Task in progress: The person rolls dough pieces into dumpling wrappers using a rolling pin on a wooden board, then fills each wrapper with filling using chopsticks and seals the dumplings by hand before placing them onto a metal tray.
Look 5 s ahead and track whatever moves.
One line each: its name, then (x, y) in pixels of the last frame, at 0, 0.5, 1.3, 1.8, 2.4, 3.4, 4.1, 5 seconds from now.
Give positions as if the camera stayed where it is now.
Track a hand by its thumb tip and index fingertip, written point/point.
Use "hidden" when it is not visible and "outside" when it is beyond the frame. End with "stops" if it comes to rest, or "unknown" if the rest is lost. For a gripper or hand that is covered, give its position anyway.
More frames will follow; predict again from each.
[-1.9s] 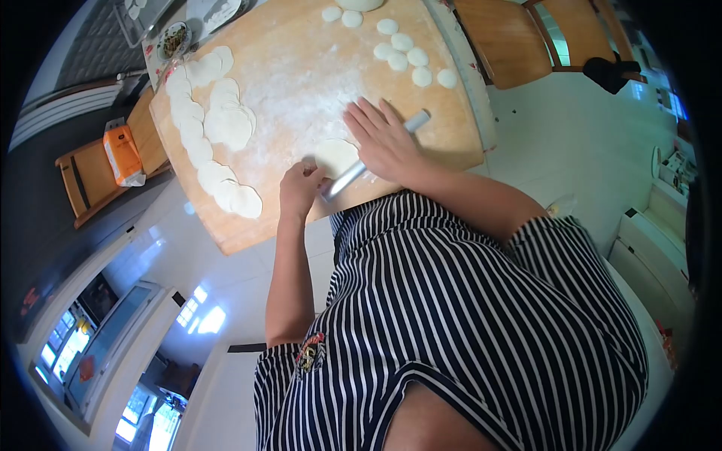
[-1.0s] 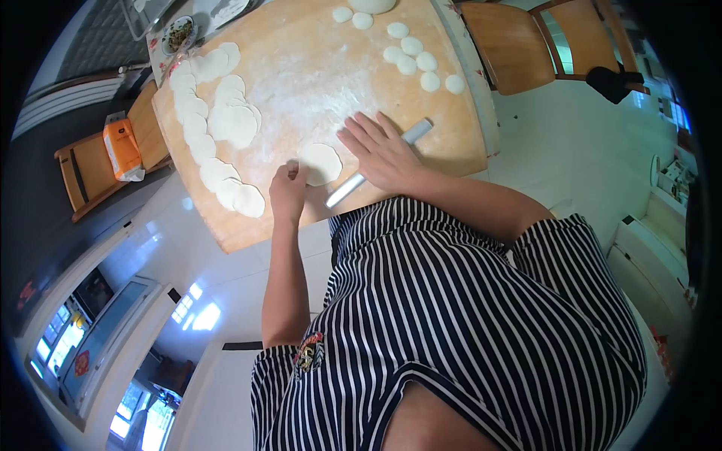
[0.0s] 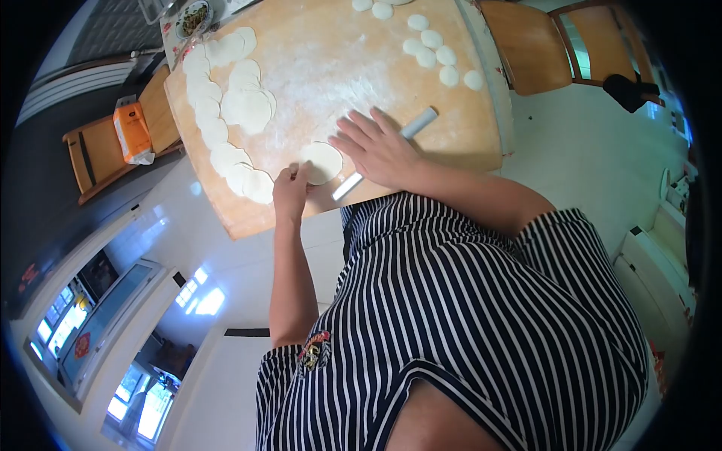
silver rolling pin: (385, 154) (399, 160) (402, 157) (401, 132) (395, 126) (394, 133) (391, 132) (382, 127)
round dough wrapper: (320, 162) (258, 130) stops
round white dough piece: (449, 76) (449, 76) (350, 92) (382, 127) (375, 127) (368, 135) hidden hidden
left hand: (308, 163)/(306, 171) (236, 129)/(230, 124) (342, 89)/(342, 83) (381, 130)/(374, 126) (370, 129)/(366, 130) (365, 136)/(359, 137) (354, 133)/(344, 133) (351, 139)/(340, 137)
right hand: (355, 160)/(334, 138) (394, 173)/(383, 157) (400, 168)/(397, 151) (390, 107)/(388, 93) (382, 99)/(366, 70) (381, 107)/(371, 78) (384, 108)/(379, 77) (362, 93)/(359, 63)

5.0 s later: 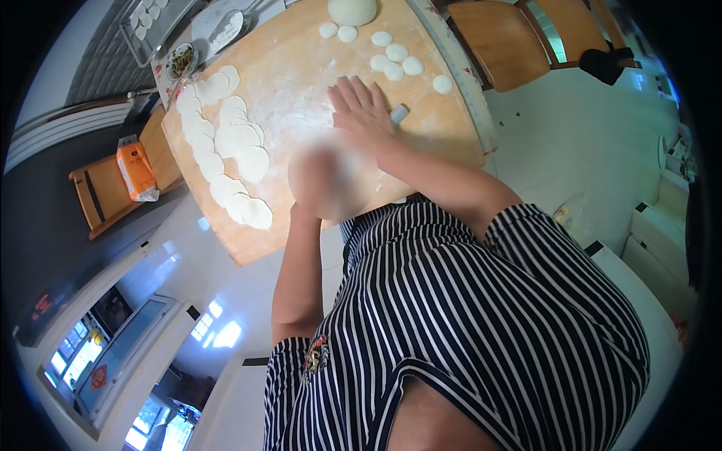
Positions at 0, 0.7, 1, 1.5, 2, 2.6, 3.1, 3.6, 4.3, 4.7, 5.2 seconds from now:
silver rolling pin: (365, 145) (382, 168) (363, 161) (360, 164) (363, 171) (379, 178) (392, 175) (385, 153) (374, 137) (383, 164) (382, 165)
round white dough piece: hidden (344, 172) (331, 170) (325, 170) (323, 183) (257, 179) stops
round white dough piece: (394, 71) (394, 71) (394, 71) (394, 71) (394, 71) (394, 71) (375, 122) (364, 135) (351, 145) (355, 153) (352, 155)
left hand: (339, 161)/(329, 160) (321, 178)/(318, 180) (323, 168)/(313, 170) (312, 169)/(303, 175) (317, 179)/(308, 180) (362, 107)/(368, 94) (368, 118)/(367, 111) (360, 135)/(352, 130) (344, 141)/(338, 137) (342, 151)/(339, 150) (338, 153)/(333, 153)
right hand: (342, 116)/(336, 88) (372, 164)/(357, 139) (340, 141)/(328, 117) (335, 150)/(318, 124) (336, 172)/(320, 147) (381, 168)/(372, 154) (399, 155)/(396, 147) (385, 122)/(389, 121) (359, 110)/(347, 85) (384, 139)/(374, 115) (385, 146)/(376, 122)

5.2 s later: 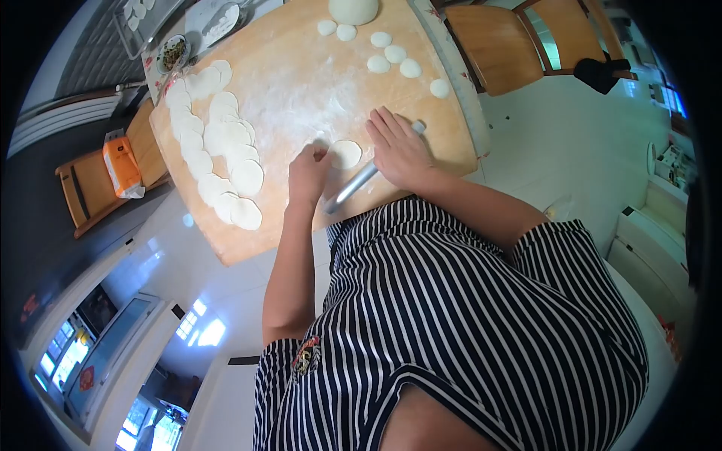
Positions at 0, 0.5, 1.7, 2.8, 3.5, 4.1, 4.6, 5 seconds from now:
silver rolling pin: (376, 166) (373, 166) (358, 156) (347, 150) (355, 171) (352, 177) (355, 175) (374, 165)
round white dough piece: (345, 154) (339, 157) (327, 168) (317, 161) (309, 178) (290, 191) (216, 222) (216, 222)
left hand: (331, 152)/(325, 152) (321, 154)/(320, 157) (321, 163)/(314, 168) (308, 163)/(299, 166) (296, 174)/(288, 177) (280, 195)/(277, 193) (268, 157)/(262, 144) (380, 60)/(384, 54)
right hand: (379, 146)/(371, 123) (373, 146)/(360, 122) (341, 139)/(323, 116) (314, 132)/(294, 107) (330, 166)/(314, 141) (335, 189)/(314, 167) (348, 176)/(336, 158) (365, 166)/(368, 160)

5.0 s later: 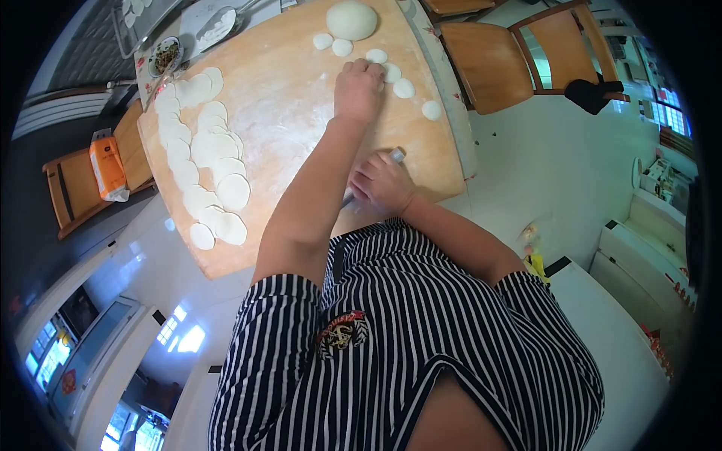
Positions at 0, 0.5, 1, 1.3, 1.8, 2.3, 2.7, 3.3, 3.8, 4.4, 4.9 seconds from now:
silver rolling pin: (363, 187) (348, 167) (336, 137) (336, 152) (337, 162) (336, 163) (344, 171) (337, 164) (334, 166) (317, 158) (317, 159)
round white dough piece: (373, 77) (305, 124) (316, 136) (317, 150) (318, 157) (314, 162) (309, 164) (308, 170) (303, 173) (291, 175) (289, 176)
left hand: (376, 79)/(380, 73) (309, 124)/(300, 124) (313, 134)/(316, 126) (312, 149)/(303, 149) (308, 160)/(303, 159) (301, 164)/(298, 165) (290, 162)/(286, 166) (295, 173)/(290, 178) (286, 177)/(280, 181) (282, 174)/(273, 180) (281, 179)/(273, 184)
right hand: (354, 187)/(358, 182) (359, 141)/(365, 139) (318, 105)/(313, 79) (329, 124)/(321, 95) (333, 132)/(324, 106) (331, 133)/(319, 108) (343, 148)/(332, 123) (327, 139)/(310, 116) (320, 144)/(301, 123) (286, 131)/(265, 111) (285, 137)/(265, 115)

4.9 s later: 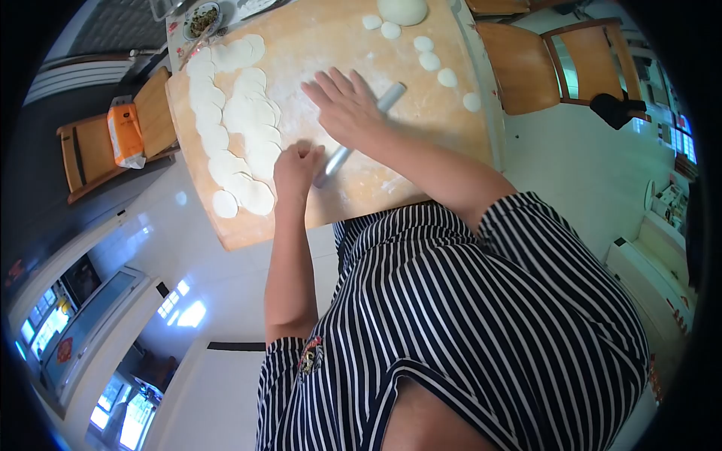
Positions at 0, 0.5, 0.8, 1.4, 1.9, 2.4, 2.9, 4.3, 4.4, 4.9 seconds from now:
silver rolling pin: (360, 134) (363, 136) (385, 155) (385, 159) (392, 156) (395, 140) (385, 99) (385, 136) (372, 119) (370, 125)
round white dough piece: (326, 149) (325, 158) (322, 173) (270, 198) (240, 213) stops
round white dough piece: (390, 29) (390, 29) (390, 29) (390, 29) (390, 29) (355, 76) (363, 93) (369, 126) (362, 117) (355, 127)
left hand: (319, 151)/(308, 156) (314, 158)/(304, 164) (309, 174)/(306, 181) (255, 208)/(252, 200) (386, 68)/(394, 54) (353, 80)/(356, 75) (368, 94)/(367, 89) (355, 123)/(351, 123) (356, 115)/(349, 115) (347, 125)/(343, 126)
right hand: (329, 109)/(311, 85) (328, 118)/(308, 94) (368, 148)/(351, 127) (373, 161)/(358, 142) (383, 167)/(374, 148) (393, 125)/(388, 114) (366, 74)/(364, 54) (392, 107)/(383, 80) (363, 87)/(354, 60) (359, 87)/(345, 63)

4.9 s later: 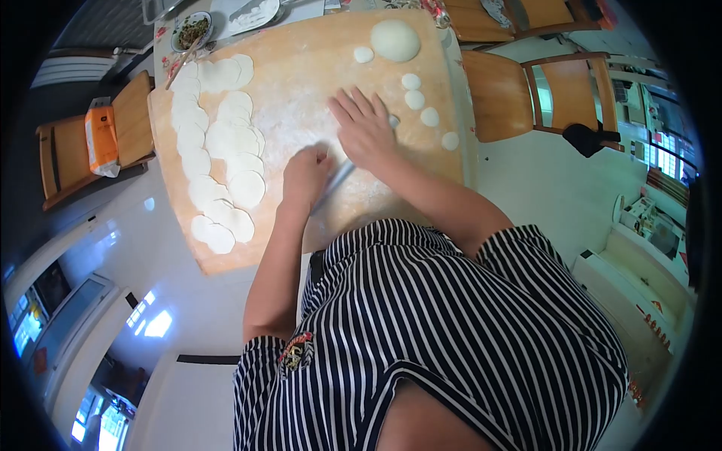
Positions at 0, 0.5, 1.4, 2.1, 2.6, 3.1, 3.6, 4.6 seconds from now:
silver rolling pin: (353, 165) (352, 165) (362, 177) (339, 166) (338, 165) (338, 170) (338, 174) (360, 182)
round white dough piece: (337, 163) (333, 165) (325, 177) (314, 175) (312, 181) (308, 185) (306, 188) (219, 114)
left hand: (331, 162)/(326, 161) (326, 164)/(318, 167) (311, 184)/(309, 188) (305, 175)/(298, 175) (306, 187)/(300, 191) (299, 194)/(292, 199) (295, 199)/(287, 202) (195, 133)/(189, 131)
right hand: (346, 126)/(335, 100) (341, 128)/(329, 102) (359, 153)/(342, 131) (309, 136)/(295, 114) (306, 142)/(288, 120) (306, 153)/(288, 132) (303, 157)/(287, 135) (348, 187)/(334, 166)

